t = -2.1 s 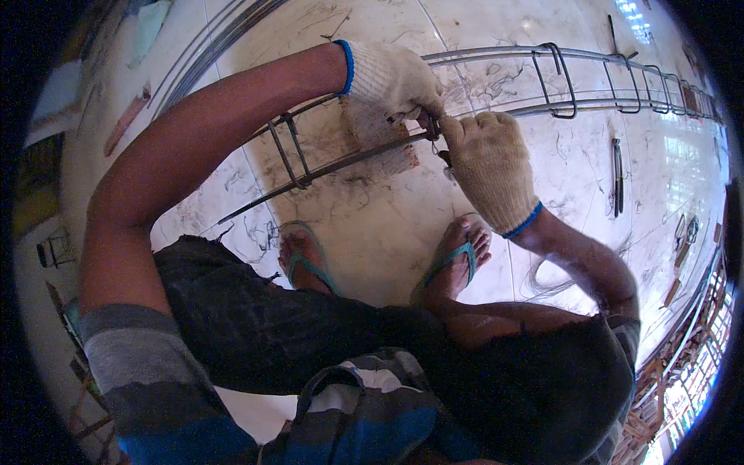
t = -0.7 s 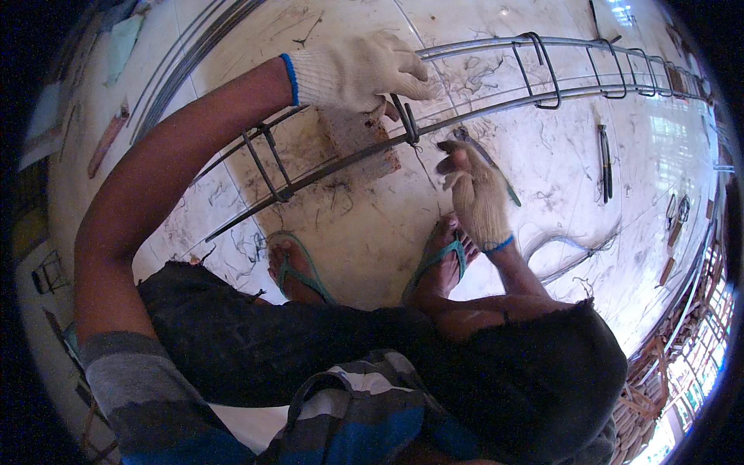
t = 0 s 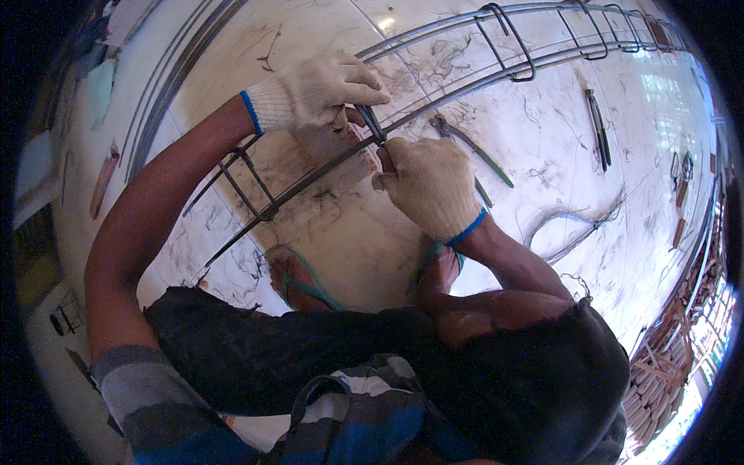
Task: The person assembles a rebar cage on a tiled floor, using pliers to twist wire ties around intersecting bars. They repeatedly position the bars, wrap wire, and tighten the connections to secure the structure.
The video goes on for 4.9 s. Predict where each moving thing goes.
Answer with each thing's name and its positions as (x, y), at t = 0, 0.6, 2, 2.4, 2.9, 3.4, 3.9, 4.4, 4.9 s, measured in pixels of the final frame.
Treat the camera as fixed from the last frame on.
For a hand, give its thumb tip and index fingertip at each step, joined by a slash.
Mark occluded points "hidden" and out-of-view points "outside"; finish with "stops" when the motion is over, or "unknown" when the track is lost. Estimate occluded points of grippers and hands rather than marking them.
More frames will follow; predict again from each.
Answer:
green-handled pliers: (468, 143) (464, 151) (431, 181) (435, 165) (425, 157) (445, 175) (450, 176) (446, 166) (469, 155)
thin wire tie: (382, 142) (393, 141) (382, 138) (394, 130) (395, 132) (390, 138) (391, 140) (397, 137) (390, 140)
left hand: (350, 118)/(385, 98) (349, 114)/(393, 87) (370, 144)/(396, 93) (374, 135)/(396, 101) (362, 118)/(386, 107) (379, 125)/(411, 102) (375, 182)/(394, 117) (389, 137)/(423, 154) (417, 117)/(434, 121)
right hand: (384, 170)/(397, 168) (461, 178)/(479, 150) (467, 225)/(451, 173) (465, 201)/(461, 189) (446, 177)/(442, 162) (466, 193)/(470, 213) (474, 200)/(465, 201) (477, 193)/(481, 201) (523, 192)/(485, 112)

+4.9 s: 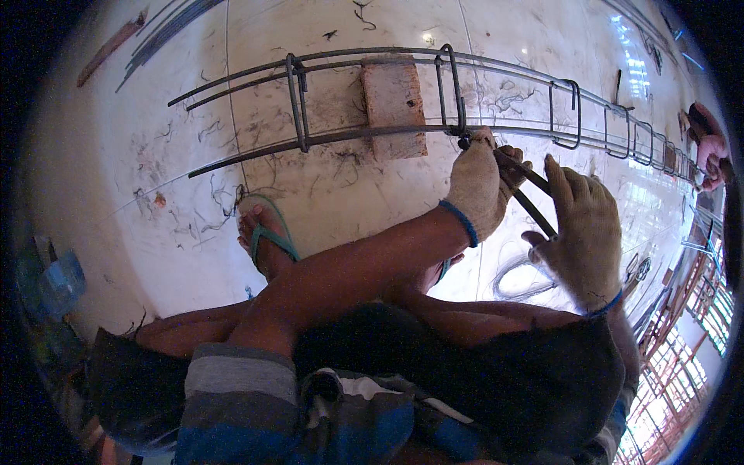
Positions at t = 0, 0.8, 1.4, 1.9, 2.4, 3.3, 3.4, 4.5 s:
green-handled pliers: (516, 181) (531, 127) (523, 165) (519, 184) (521, 169) (536, 141) (534, 146) (515, 171)
left hand: (480, 131)/(491, 141) (482, 113)/(507, 113) (483, 122)/(507, 136) (496, 129)/(511, 130) (490, 113)/(507, 126) (488, 105)/(511, 110) (488, 107)/(512, 115) (495, 129)/(506, 142)
right hand: (543, 228)/(550, 157) (578, 138)/(562, 101) (553, 207)/(549, 205) (551, 218)/(549, 188) (552, 208)/(555, 158) (570, 149)/(567, 126) (567, 162)/(567, 140) (533, 214)/(547, 188)

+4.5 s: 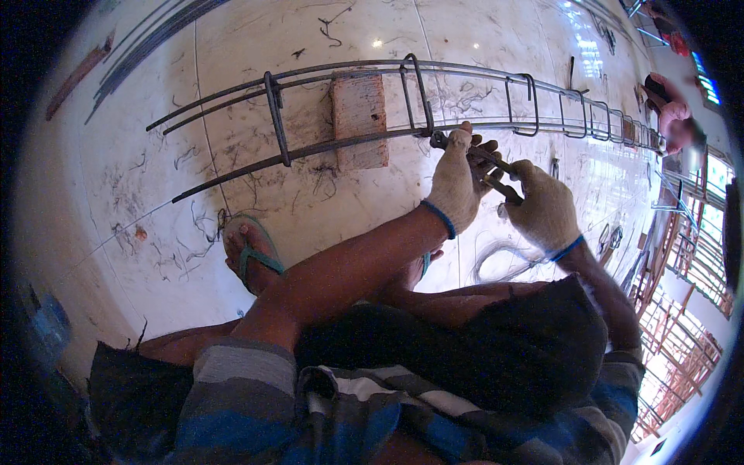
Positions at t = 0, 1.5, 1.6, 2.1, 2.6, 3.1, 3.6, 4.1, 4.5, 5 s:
green-handled pliers: (484, 165) (493, 223) (489, 222) (489, 189) (436, 170) (416, 111) (402, 112) (417, 126) stops
long rebar cage: (468, 95) (468, 95) (468, 95) (419, 69) (450, 96) (457, 94) stops
left hand: (461, 129)/(473, 140) (442, 210)/(440, 198) (427, 164)/(432, 154) (320, 62)/(318, 63) (310, 81)/(296, 61) (312, 77)/(309, 71) (302, 78)/(300, 75) (311, 76)/(305, 74) (309, 81)/(306, 75) (310, 75)/(312, 64)
right hand: (505, 202)/(515, 177) (490, 239)/(462, 216) (476, 236)/(457, 219) (470, 185)/(460, 183) (432, 200)/(427, 182) (402, 147)/(411, 114) (392, 139)/(402, 107) (385, 168)/(412, 137) (340, 176)/(385, 138) (343, 170)/(381, 124)

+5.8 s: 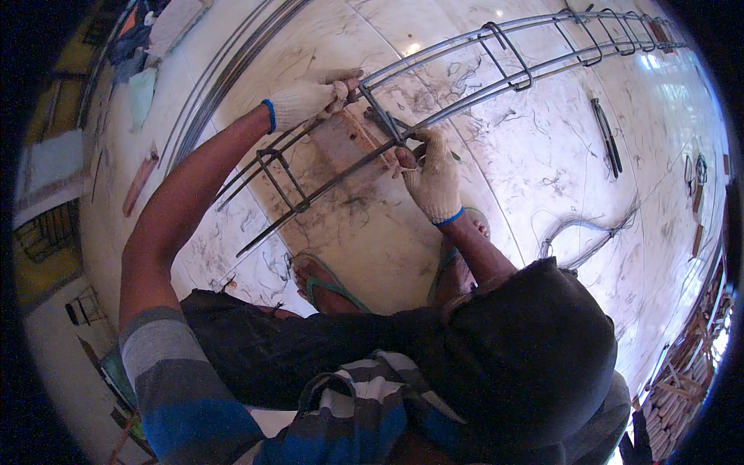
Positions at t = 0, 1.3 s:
green-handled pliers: (402, 135) (432, 221)
left hand: (352, 85)/(358, 76) (358, 87)/(365, 91)
right hand: (397, 151)/(417, 136) (449, 251)/(453, 221)

